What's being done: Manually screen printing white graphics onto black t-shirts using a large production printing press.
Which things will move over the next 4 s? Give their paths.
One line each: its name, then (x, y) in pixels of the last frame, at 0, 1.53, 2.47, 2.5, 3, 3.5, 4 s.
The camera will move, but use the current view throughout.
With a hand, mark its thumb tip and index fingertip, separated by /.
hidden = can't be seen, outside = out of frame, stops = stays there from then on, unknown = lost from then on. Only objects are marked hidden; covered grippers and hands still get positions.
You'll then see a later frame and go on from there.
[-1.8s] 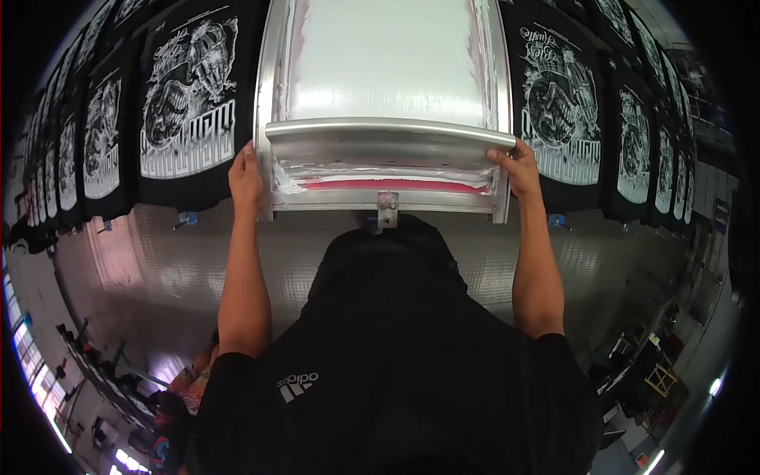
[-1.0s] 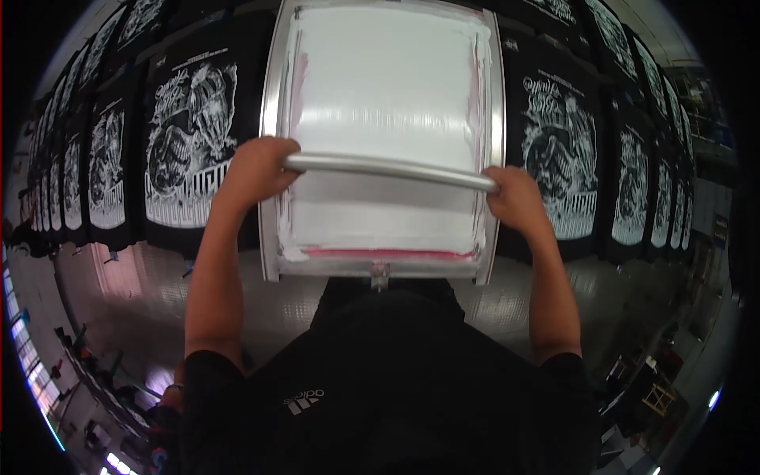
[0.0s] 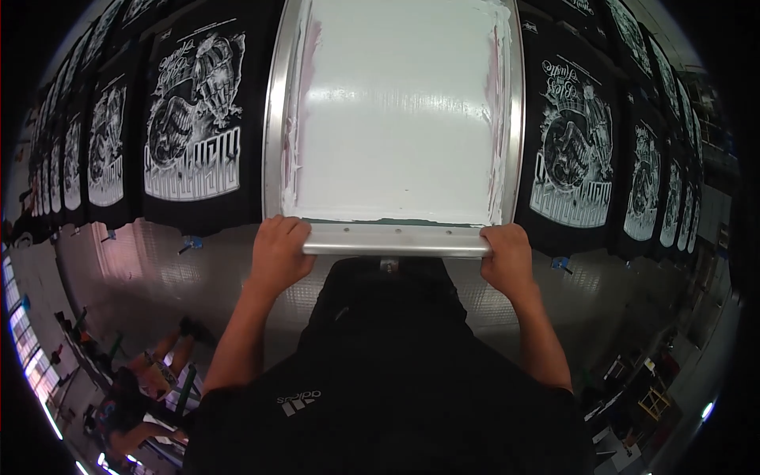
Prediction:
metal-handled squeegee: (397, 239) (396, 233) (401, 123) (399, 163) (397, 243) outside outside
left hand: (308, 246)/(307, 234) (305, 251)/(308, 232) (301, 117)/(298, 96) (292, 169)/(294, 146) (307, 253)/(313, 237) (334, 1)/outside (358, 245)/(353, 247)
right hand: (491, 252)/(485, 233) (488, 256)/(479, 235) (512, 129)/(501, 109) (510, 174)/(499, 150) (485, 259)/(476, 239) (490, 20)/(481, 10) outside

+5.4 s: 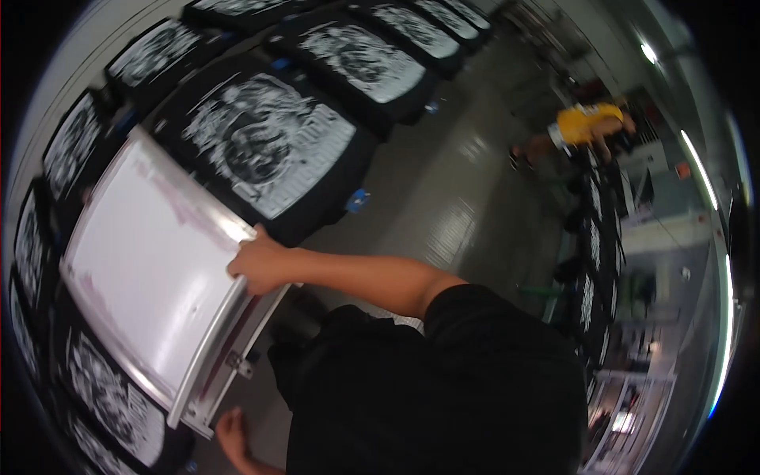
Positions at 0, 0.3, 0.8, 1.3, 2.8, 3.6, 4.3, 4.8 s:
aluminum screen printing frame: (160, 279) (157, 270) (204, 204) (263, 145) (261, 154) stops
metal-handled squeegee: (214, 338) (196, 326) (256, 255) (327, 168) (332, 170) (251, 122) (353, 188) (214, 100)
left hand: (234, 410)/(241, 418) (163, 416)/(170, 416) (197, 368)/(195, 357) (258, 264)/(252, 266) (285, 227)/(275, 217) (217, 181)/(205, 164) (323, 251)/(310, 230) (178, 139)/(166, 134)
right hand: (254, 289)/(240, 278) (224, 283)/(218, 261) (320, 186)/(311, 171) (378, 113)/(371, 108) (387, 127)/(373, 128) (306, 88)/(293, 85) (403, 147)/(384, 143) (267, 64)/(254, 64)

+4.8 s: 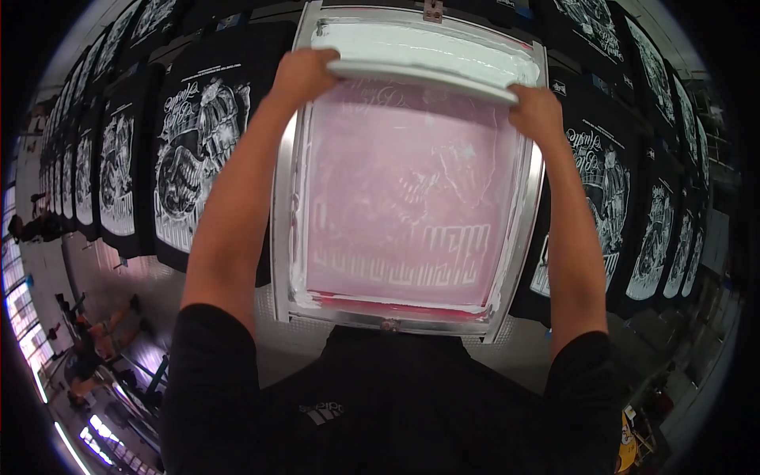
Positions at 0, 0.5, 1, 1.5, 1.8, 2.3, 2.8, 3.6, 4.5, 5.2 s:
aluminum screen printing frame: (407, 169) (407, 169) (407, 169) (407, 169) (407, 169) (407, 169) (407, 169) (407, 165) (408, 155) (427, 180)
metal-handled squeegee: (422, 78) (400, 294) (399, 300) (430, 37) (403, 258) (394, 319) (429, 44) (391, 19) (392, 319) (426, 297)
left hand: (340, 76)/(337, 56) (303, 291)/(305, 273) (309, 303)/(316, 288) (351, 42)/(343, 25) (304, 253)/(299, 232) (310, 314)/(319, 304) (353, 48)/(343, 30) (392, 343)/(388, 349) (389, 325)/(382, 327) (275, 268)/(281, 260)
right hand: (518, 109)/(509, 90) (498, 310)/(491, 291) (479, 323)/(475, 303) (522, 71)/(512, 54) (510, 279)/(500, 258) (471, 336)/(469, 315) (521, 79)/(510, 64) (478, 36)/(463, 19) (448, 334)/(448, 317) (518, 312)/(522, 295)

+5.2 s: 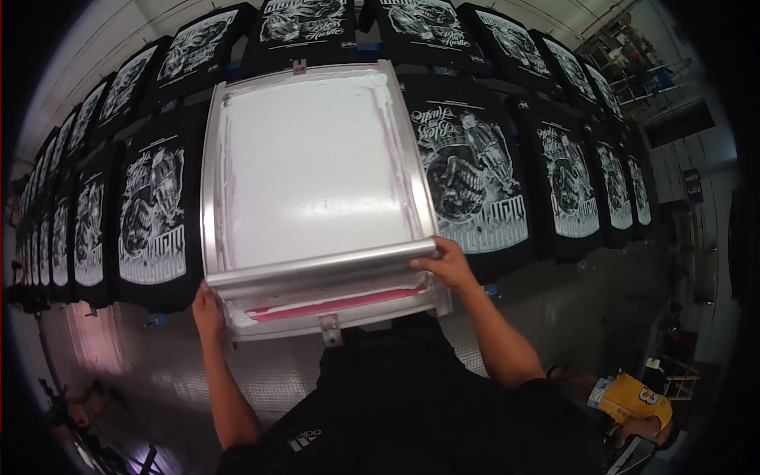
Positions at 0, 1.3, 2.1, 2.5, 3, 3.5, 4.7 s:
aluminum screen printing frame: (316, 196) (448, 179) (447, 188) stops
metal-handled squeegee: (321, 273) (478, 236) (499, 219) (454, 107) (465, 98) (500, 167) (463, 147)
left hand: (208, 285)/(214, 284) (379, 247)/(371, 244) (441, 225)/(439, 214) (400, 111)/(401, 98) (415, 100)/(415, 91) (455, 120)/(468, 114) (405, 159)/(410, 140)
right hand: (414, 266)/(414, 251) (544, 236)/(542, 225) (551, 225)/(545, 217) (502, 118)/(498, 110) (512, 102)/(504, 96) (532, 231)/(534, 221) (513, 159)/(508, 150)

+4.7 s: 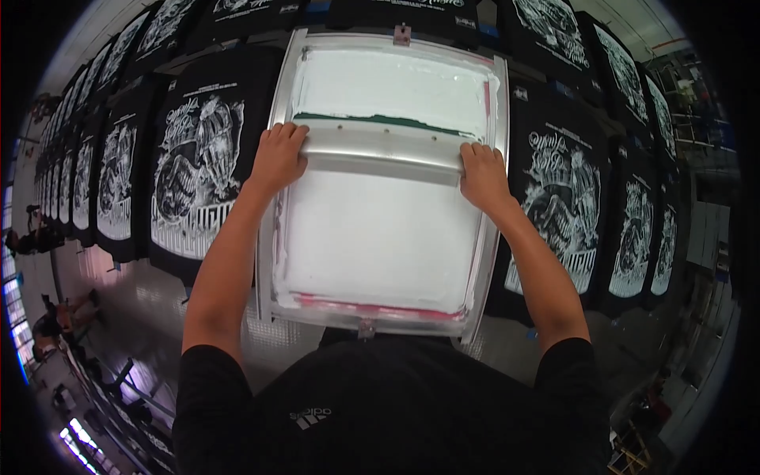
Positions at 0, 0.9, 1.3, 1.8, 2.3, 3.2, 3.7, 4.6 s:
metal-handled squeegee: (384, 142) (372, 306) (391, 117) (377, 229) (371, 319) (375, 257) (374, 297) (387, 41)
left hand: (297, 154)/(305, 131) (292, 314)/(297, 301) (308, 121)/(313, 101) (283, 225)/(282, 203) (293, 319)/(297, 305) (281, 240)/(284, 215) (293, 304)/(299, 287) (323, 242)/(321, 237)
right hand: (471, 169)/(465, 154) (456, 327)/(451, 308) (483, 145)/(475, 126) (485, 244)/(474, 225) (454, 333)/(447, 313) (485, 257)/(472, 239) (457, 322)/(452, 298) (484, 62)/(471, 47)

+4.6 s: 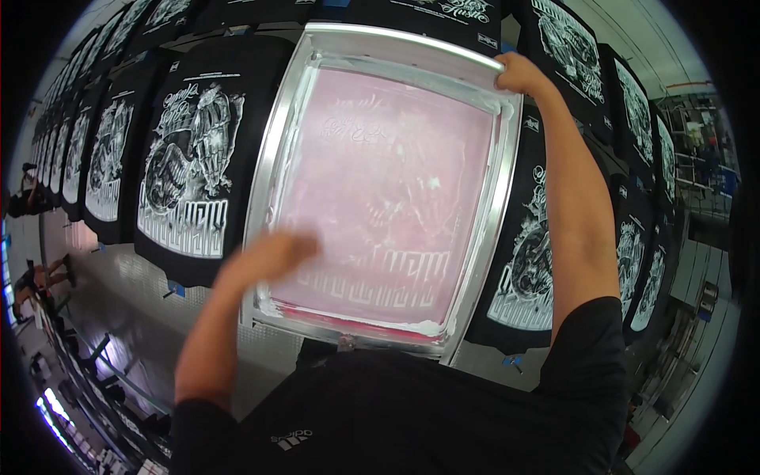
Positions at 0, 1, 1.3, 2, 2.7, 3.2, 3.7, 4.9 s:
aluminum screen printing frame: (384, 190) (390, 187) (383, 186) (382, 194) (534, 240) stops
metal-handled squeegee: (404, 49) (351, 333) (349, 338) (370, 291) (529, 317) (526, 305) (532, 344) (539, 348)
left hand: (311, 256)/(309, 248) (353, 346)/(352, 341) (352, 346)/(345, 330) (240, 261)/(242, 248) (452, 310)/(443, 293) (448, 295)/(434, 279) (496, 345)/(495, 329) (482, 355)/(493, 344)
right hand: (501, 87)/(490, 68) (393, 347)/(383, 338) (392, 356)/(386, 340) (458, 318)/(464, 305) (580, 335)/(584, 323) (575, 325)/(579, 314) (571, 344)/(573, 333) (577, 350)/(579, 341)

